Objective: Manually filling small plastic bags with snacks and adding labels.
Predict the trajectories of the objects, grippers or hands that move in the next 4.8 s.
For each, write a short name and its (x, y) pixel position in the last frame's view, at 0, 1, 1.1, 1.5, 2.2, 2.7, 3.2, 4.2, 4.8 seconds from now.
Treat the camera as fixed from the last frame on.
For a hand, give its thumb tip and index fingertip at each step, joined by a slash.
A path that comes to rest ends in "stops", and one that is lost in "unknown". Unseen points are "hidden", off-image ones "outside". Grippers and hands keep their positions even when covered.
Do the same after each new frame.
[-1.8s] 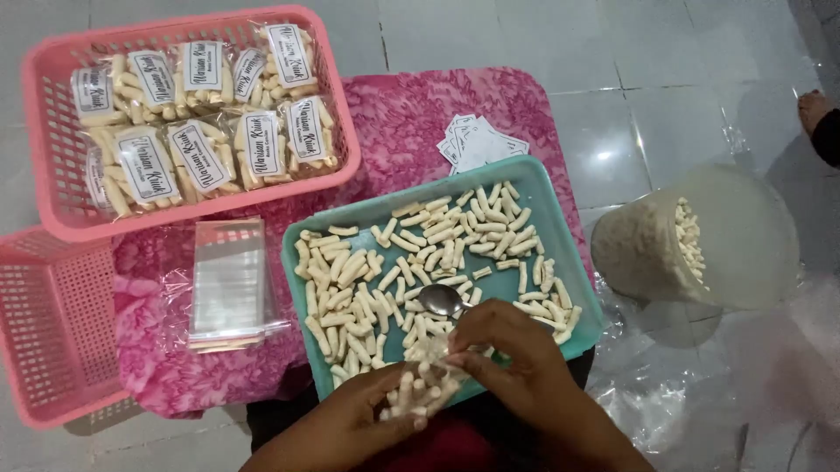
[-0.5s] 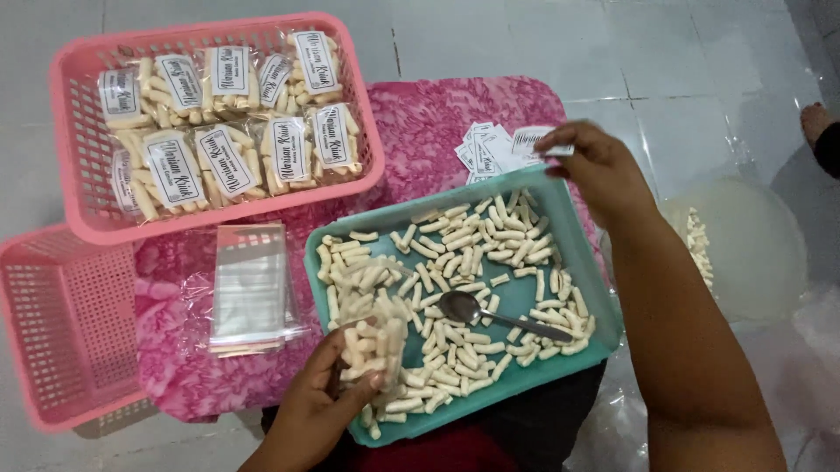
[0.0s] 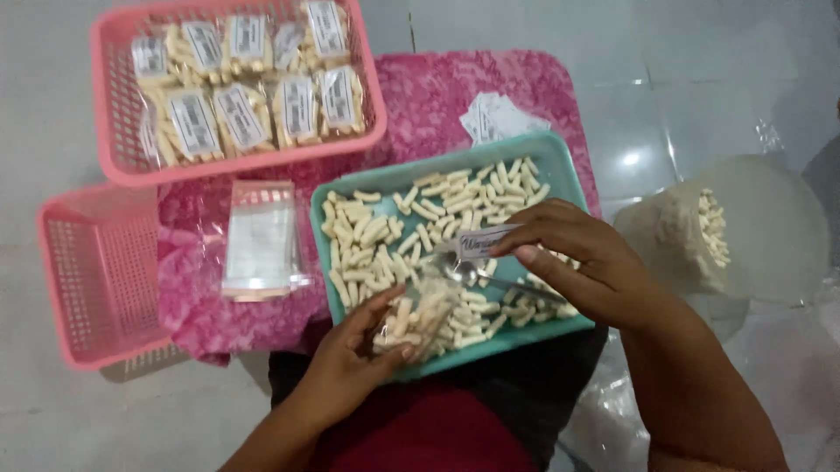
clear plastic bag filled with snacks: (415, 315) (405, 317) (408, 317) (409, 324) (414, 313) (417, 311) (418, 316) (423, 325) (428, 335)
white printed paper label: (487, 244) (496, 300) (494, 311) (451, 334) (451, 324) (454, 310) (444, 316) (415, 328) (418, 345)
left hand: (408, 358)/(405, 293) (378, 333)/(384, 319) (382, 330)/(386, 321) (388, 334)/(404, 327) (394, 334)/(362, 259) (397, 333)/(368, 262) (395, 335)/(381, 266) (402, 333)/(397, 279) (414, 359)/(420, 318)
right hand: (525, 260)/(499, 257) (549, 302)/(511, 295) (546, 306)/(510, 304) (500, 325)/(466, 316) (492, 341)/(469, 328) (498, 343)/(475, 309) (502, 359)/(481, 333) (479, 379)/(459, 351) (509, 341)/(507, 334)

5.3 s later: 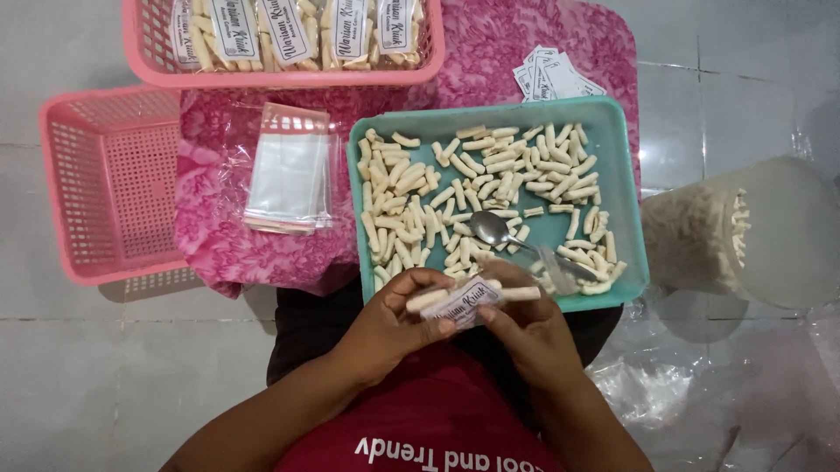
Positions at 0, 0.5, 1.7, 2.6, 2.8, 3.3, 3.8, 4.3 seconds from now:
clear plastic bag filled with snacks: (462, 300) (469, 298) (446, 301) (458, 310) (454, 304) (457, 307) (447, 307) (446, 308)
white printed paper label: (461, 304) (463, 303) (440, 314) (451, 322) (448, 318) (451, 321) (443, 317) (444, 321)
left hand: (447, 332)/(447, 287) (444, 325)/(444, 295) (451, 308)/(446, 295) (471, 328)/(462, 275) (462, 316)/(449, 291) (469, 323)/(466, 281) (458, 307)/(442, 280) (451, 281)/(445, 270)
right hand: (484, 318)/(485, 270) (482, 323)/(481, 270) (463, 323)/(466, 281) (470, 305)/(469, 287) (471, 300)/(467, 279) (472, 300)/(473, 282) (457, 323)/(470, 280) (459, 324)/(470, 273)

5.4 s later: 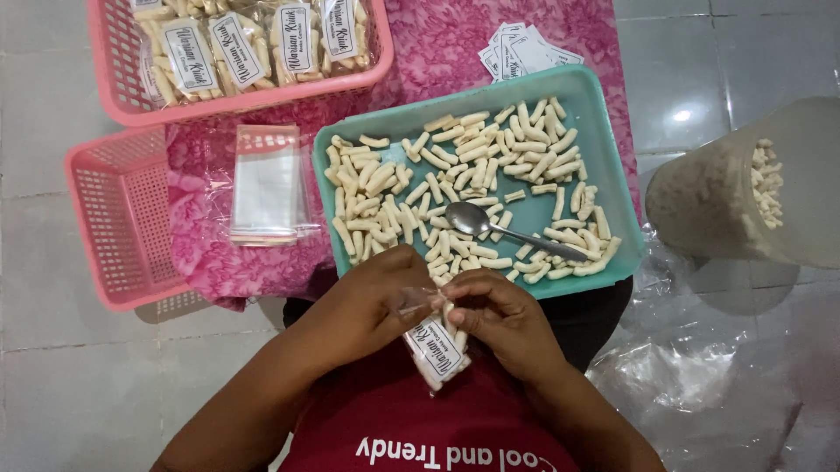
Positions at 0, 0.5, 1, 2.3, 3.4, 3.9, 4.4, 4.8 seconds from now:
clear plastic bag filled with snacks: (436, 341) (443, 317) (450, 309) (409, 366) (405, 333) (393, 290) (382, 245) (382, 237)
white printed paper label: (434, 349) (443, 327) (452, 320) (398, 373) (406, 339) (393, 293) (381, 250) (378, 245)
left hand: (432, 305)/(433, 305) (446, 299)/(441, 248) (447, 313)/(440, 279) (400, 366)/(409, 336) (388, 345)/(404, 316) (378, 297)/(395, 269) (384, 266)/(394, 225) (384, 252)/(390, 218)
right hand: (451, 313)/(447, 293) (472, 300)/(477, 281) (471, 289)/(473, 267) (448, 366)/(440, 347) (450, 344)/(445, 328) (437, 301)/(434, 289) (421, 252)/(422, 222) (414, 250)/(412, 248)

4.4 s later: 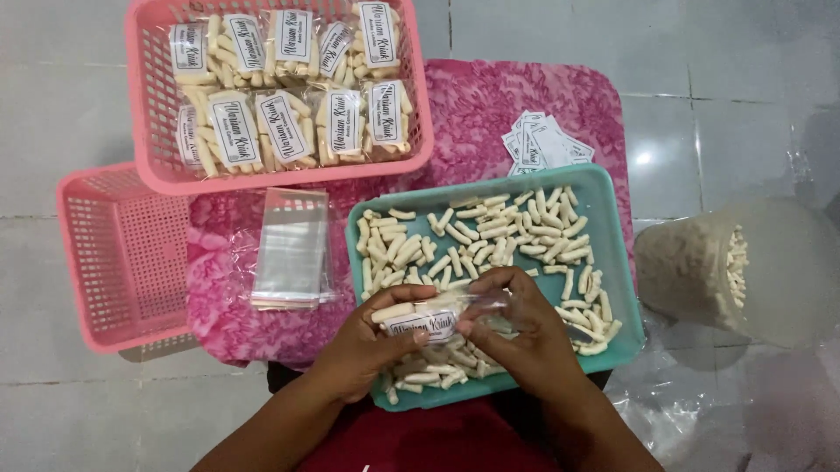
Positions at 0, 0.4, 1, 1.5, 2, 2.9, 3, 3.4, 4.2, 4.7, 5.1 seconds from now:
clear plastic bag filled with snacks: (423, 320) (422, 311) (425, 320) (425, 323) (441, 320) (447, 322) (447, 325) (443, 328) stops
white printed paper label: (421, 325) (418, 319) (423, 325) (421, 330) (427, 332) (446, 334) (445, 337) (441, 341) stops
left hand: (423, 340)/(428, 294) (422, 325)/(423, 285) (423, 333)/(427, 301) (419, 336)/(423, 303) (452, 344)/(460, 297) (437, 302)/(453, 297) (438, 304)/(453, 305) (427, 301)/(452, 302) (415, 292)/(433, 289) (423, 307)/(413, 266) (417, 316)/(412, 298)
right hand: (465, 334)/(467, 303) (460, 333)/(457, 329) (474, 325)/(462, 303) (494, 324)/(479, 316) (487, 344)/(474, 341) (476, 305)/(479, 273) (461, 312)/(460, 294) (464, 313)/(464, 300) (474, 331)/(461, 313) (468, 331)/(462, 313) (448, 348)/(454, 314)

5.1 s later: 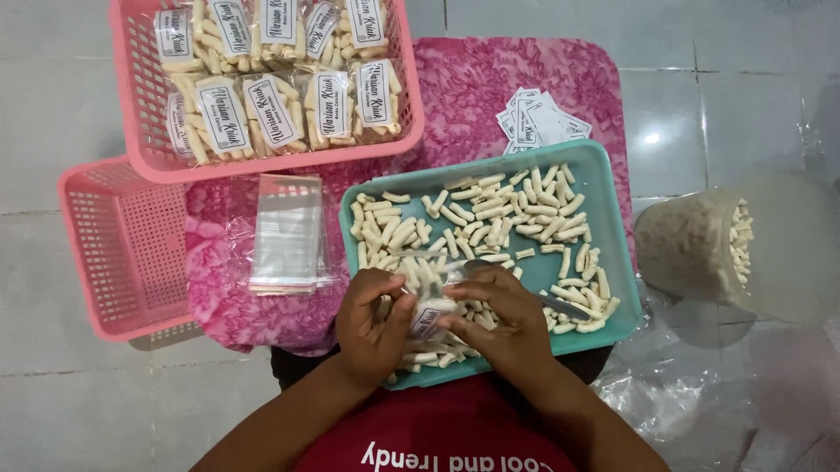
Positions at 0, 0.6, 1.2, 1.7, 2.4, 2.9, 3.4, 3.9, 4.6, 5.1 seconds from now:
clear plastic bag filled with snacks: (430, 304) (433, 308) (385, 247) (151, 115) (173, 110) (162, 112) stops
white printed paper label: (430, 319) (436, 313) (384, 247) (147, 109) stops
empty clear plastic bag: (286, 233) (286, 233) (286, 233) (286, 233) (286, 233) (286, 233) (285, 212) (278, 271) (435, 352) (440, 353)
left hand: (409, 292)/(403, 274) (437, 307)/(420, 260) (371, 260)/(358, 207) (122, 116)/(89, 71) (209, 136)/(170, 82) (165, 146)/(53, 97) (302, 243)/(280, 206) (304, 274)/(294, 232) (429, 347)/(431, 338) (439, 358)/(436, 361)
right hand: (441, 323)/(447, 289) (442, 309)/(453, 289) (459, 305)/(468, 251) (468, 303)/(461, 279) (462, 304)/(451, 283) (465, 301)/(456, 285) (455, 318)/(444, 298) (436, 335)/(424, 311) (461, 333)/(461, 300) (457, 342)/(452, 359)

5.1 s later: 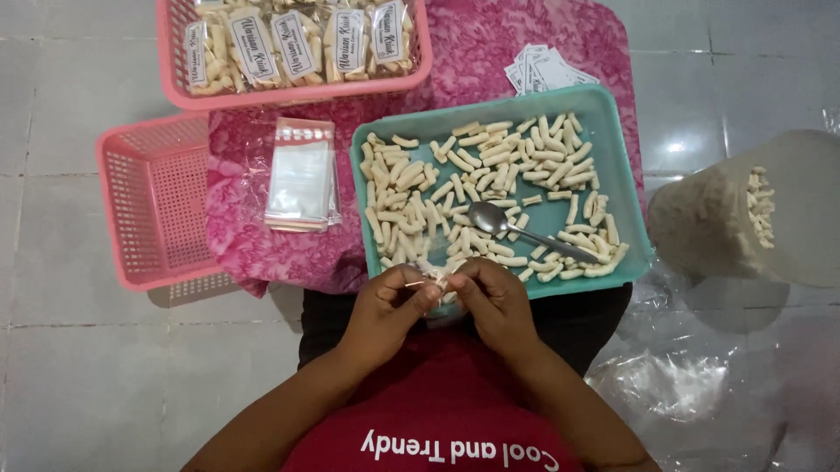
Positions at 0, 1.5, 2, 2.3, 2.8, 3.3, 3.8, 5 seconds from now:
empty clear plastic bag: (438, 283) (454, 277) (420, 280) (419, 282) (411, 282) (417, 282) (393, 263) (385, 254)
metal spoon: (525, 233) (525, 233) (525, 233) (525, 233) (525, 233) (525, 233) (525, 233) (435, 266)
left hand: (437, 290)/(435, 296) (448, 309)/(447, 279) (414, 264)/(405, 284) (416, 264)/(409, 281) (401, 257)/(400, 274) (398, 245)/(395, 199) (353, 220)/(357, 197) (358, 225)/(353, 191)
right hand: (455, 274)/(451, 294) (503, 270)/(476, 274) (499, 289)/(463, 279) (461, 303)/(451, 280) (455, 305)/(446, 292) (447, 320)/(430, 311) (467, 300)/(460, 278) (478, 306)/(470, 284)

